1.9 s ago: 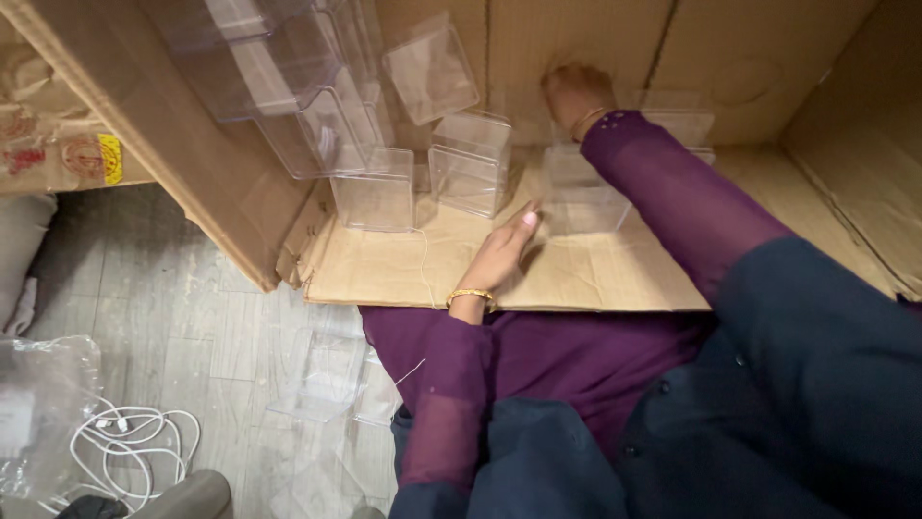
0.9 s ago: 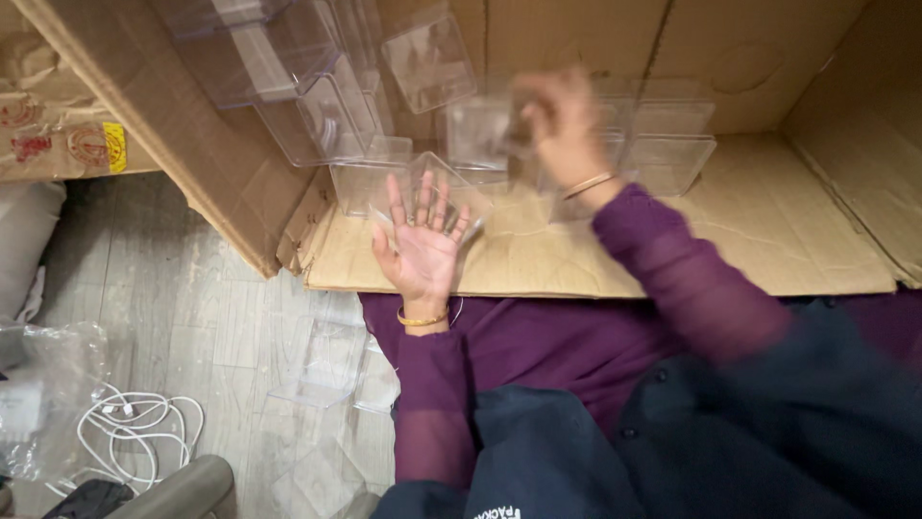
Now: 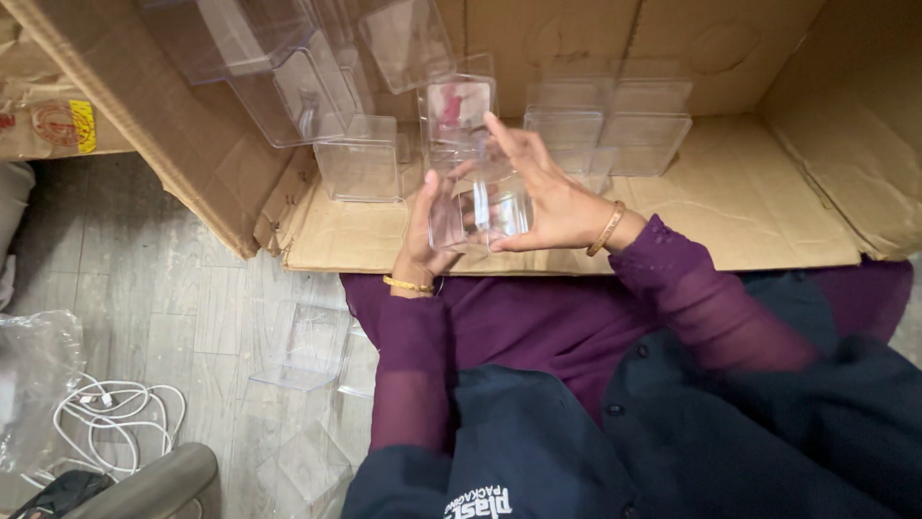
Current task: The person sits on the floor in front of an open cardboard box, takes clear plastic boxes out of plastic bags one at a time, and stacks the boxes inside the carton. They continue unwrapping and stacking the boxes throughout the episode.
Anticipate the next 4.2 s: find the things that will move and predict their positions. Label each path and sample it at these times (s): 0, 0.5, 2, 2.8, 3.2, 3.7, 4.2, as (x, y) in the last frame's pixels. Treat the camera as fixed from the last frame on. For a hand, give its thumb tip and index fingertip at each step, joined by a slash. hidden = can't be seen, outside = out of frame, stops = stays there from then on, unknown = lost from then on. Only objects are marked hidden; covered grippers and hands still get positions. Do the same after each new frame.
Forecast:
clear plastic box: (461, 209) (465, 211) (480, 229) (637, 158) (646, 170) (655, 179) (655, 179)
clear plastic lid: (500, 195) (500, 201) (452, 193) (628, 118) (654, 140) (662, 164) (662, 164)
clear plastic box: hidden hidden (459, 139) (459, 139) (462, 154) (458, 184) (435, 170)
clear plastic lid: (460, 108) (460, 108) (460, 108) (460, 108) (460, 108) (457, 102) (507, 25)
left hand: (429, 173)/(474, 163) (437, 176)/(474, 164) (394, 174)/(461, 170) (434, 166)/(430, 147) (434, 167)/(433, 154) (418, 197)/(414, 183) (394, 184)/(409, 167)
right hand: (495, 253)/(489, 125) (503, 267)/(485, 141) (496, 214)/(474, 186) (616, 207)/(657, 125) (656, 183)/(667, 125) (469, 112)/(466, 93) (543, 6)/outside

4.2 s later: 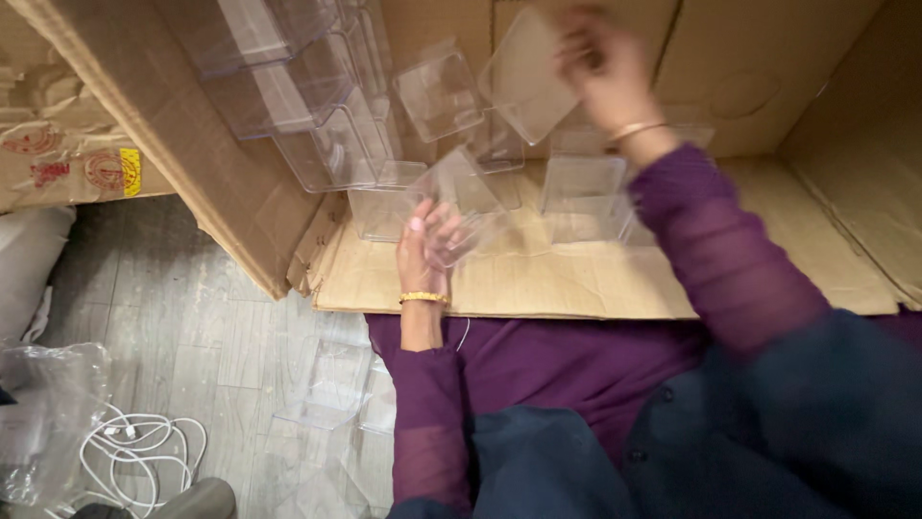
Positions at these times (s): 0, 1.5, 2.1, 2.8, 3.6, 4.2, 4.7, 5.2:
clear plastic box: (455, 206) (485, 244) (488, 247) (527, 248) (616, 248) stops
clear plastic lid: (530, 75) (511, 232) (510, 237) (530, 216) hidden hidden hidden (620, 217)
clear plastic lid: (439, 91) (439, 91) (439, 91) (439, 91) (439, 91) (441, 98) (482, 72) (460, 236)
clear square plastic piece: (439, 94) (439, 94) (439, 94) (439, 94) (439, 94) (441, 100) (483, 76) (447, 250)
left hand: (415, 220)/(428, 202) (435, 212)/(471, 191) (438, 215)/(475, 195) (498, 240)/(481, 207) (465, 213)/(464, 202) (471, 226)/(468, 214) (438, 214)/(461, 199) (391, 232)/(434, 186)
right hand: (563, 54)/(558, 28) (520, 282)/(484, 177) (516, 294)/(484, 187) (515, 279)/(508, 200) (535, 179)/(535, 126) (450, 123)/(465, 84) (495, 93)/(512, 59) (490, 262)/(446, 207)

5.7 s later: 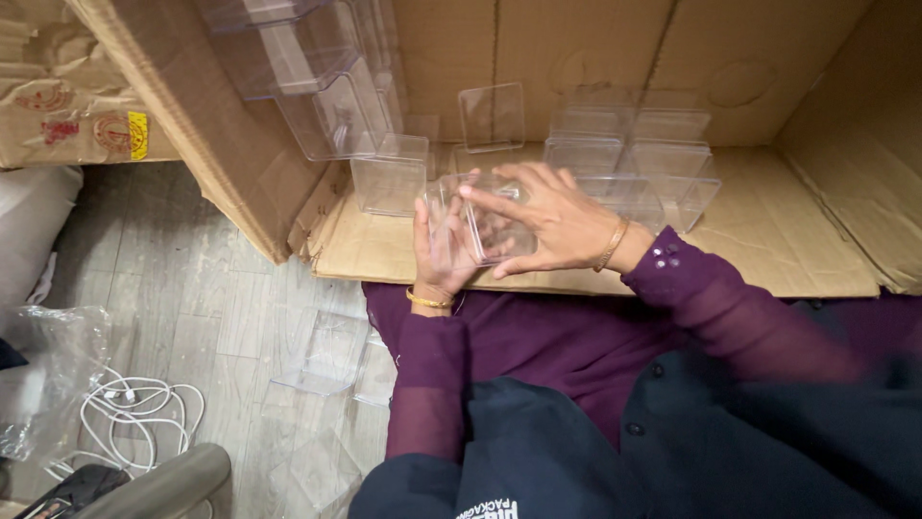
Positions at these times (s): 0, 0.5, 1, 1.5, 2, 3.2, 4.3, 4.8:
clear plastic lid: (491, 219) (527, 204) (518, 202) (494, 243) (508, 245) (501, 178) (497, 211) (488, 206)
clear square plastic piece: (454, 223) (468, 224) (463, 224) (372, 393) hidden hidden hidden hidden
clear plastic box: hidden hidden hidden (429, 189) (444, 182) (471, 211) (469, 221) (469, 223)
left hand: (415, 200)/(477, 175) (410, 200)/(470, 171) (422, 195)/(479, 174) (368, 366)/(383, 345) (472, 168)/(442, 150) (433, 190)/(478, 179) (427, 195)/(483, 184) (429, 191)/(484, 187)
right hand: (503, 280)/(471, 193) (529, 254)/(507, 143) (519, 266)/(508, 133) (490, 271)/(499, 181) (497, 282)/(532, 186) (489, 228)/(505, 119) (503, 271)/(472, 157) (490, 259)/(475, 150)

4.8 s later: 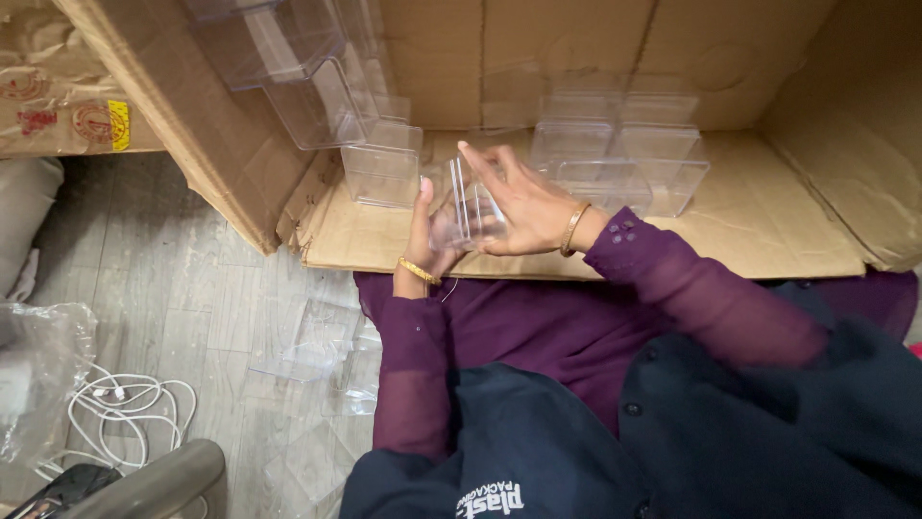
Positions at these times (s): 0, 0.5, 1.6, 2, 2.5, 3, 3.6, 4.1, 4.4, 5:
clear plastic lid: (480, 196) (479, 173) (662, 182) stops
clear plastic box: (461, 213) (477, 199) (655, 211) (652, 210) (656, 205) (660, 212) stops
left hand: (420, 181)/(475, 177) (433, 185)/(427, 166) (526, 192)/(526, 170) (507, 182)/(518, 177) (446, 159)/(446, 147) (313, 176)/(322, 163) (371, 185)/(380, 177) (392, 201)/(393, 187) (404, 199)/(400, 181) (356, 473)/(343, 460)
right hand: (483, 248)/(466, 139) (457, 240)/(458, 140) (662, 221)/(683, 159) (641, 219)/(663, 160) (618, 206)/(641, 151) (747, 175)/(739, 161) (727, 170)/(723, 160) (726, 168)/(725, 157) (729, 168)/(728, 157) (731, 167)/(739, 155)

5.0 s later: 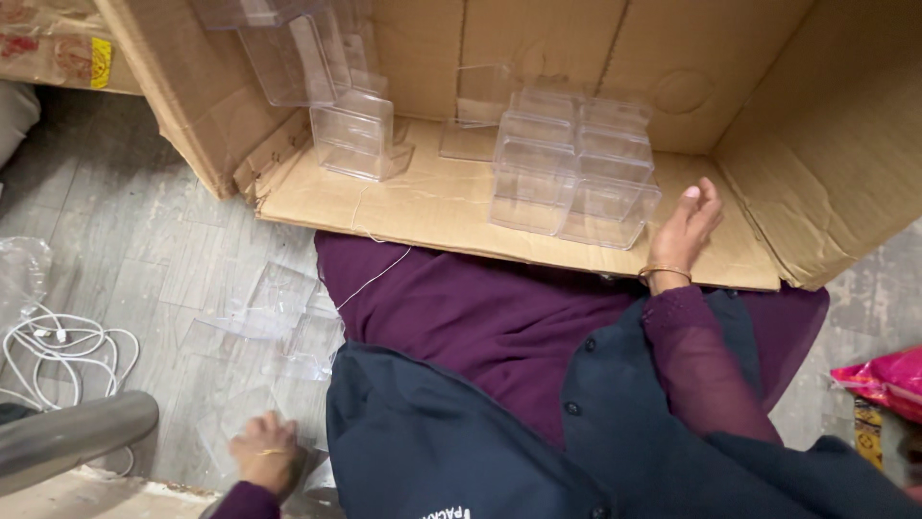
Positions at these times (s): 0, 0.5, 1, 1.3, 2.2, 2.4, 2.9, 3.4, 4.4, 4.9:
pack of white plastic bags: hidden hidden hidden hidden hidden hidden (594, 293) (547, 342) (438, 306) (431, 311)
left hand: (300, 457)/(289, 442) (323, 438)/(319, 434) (456, 174)/(451, 172) (445, 180)/(448, 179) (458, 194)/(463, 187) (464, 191)/(466, 180) (461, 174)/(472, 166) (354, 253)/(428, 278) (436, 283)/(396, 218) (426, 293)/(431, 284)
right hand: (691, 189)/(701, 180) (786, 414)/(799, 413) (722, 446)/(724, 447) (712, 444)/(712, 446) (597, 313)/(607, 282) (587, 294)/(588, 282) (615, 330)/(613, 324) (517, 405)/(517, 397) (489, 285)/(473, 266) (484, 218)/(466, 201)

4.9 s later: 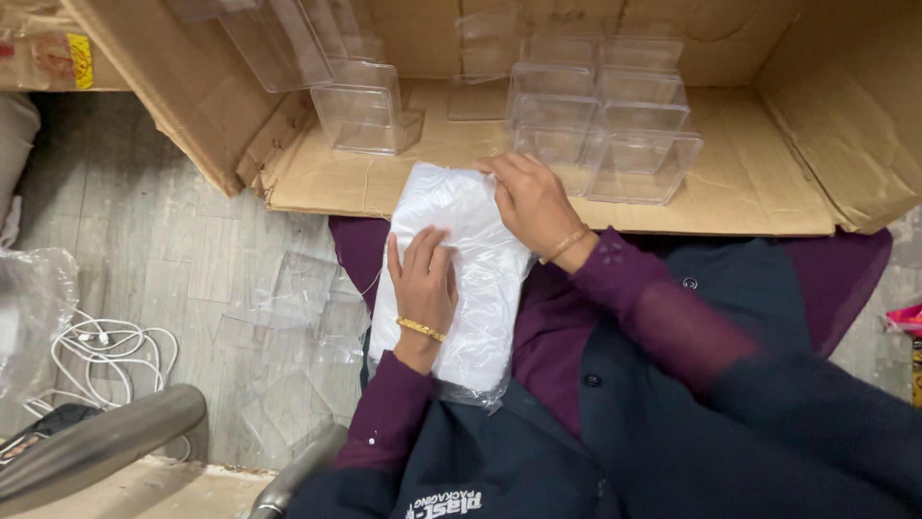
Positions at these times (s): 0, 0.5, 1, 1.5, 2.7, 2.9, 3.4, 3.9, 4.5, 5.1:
pack of white plastic bags: (454, 285) (461, 285) (457, 297) (436, 315) (431, 324) stops
thin translucent plastic bag: hidden hidden (474, 222) (534, 151) (487, 248) (481, 257) (479, 246) (485, 233) (565, 253) (554, 242)
left hand: (447, 264)/(451, 254) (437, 217)/(426, 205) (463, 243)/(462, 201) (422, 236)/(410, 184) (452, 239)/(451, 220) (459, 221)/(458, 188) (465, 190)/(468, 188) (478, 177)/(493, 193) (513, 186)/(497, 205) (524, 149)/(519, 116)
right hand: (500, 181)/(479, 165) (483, 207)/(485, 200) (485, 211)/(489, 203) (653, 114)/(650, 103) (517, 212)/(509, 209) (514, 219)/(508, 212) (519, 217)/(518, 204) (544, 176)/(539, 174) (723, 176)/(679, 205) (631, 193)/(617, 148)

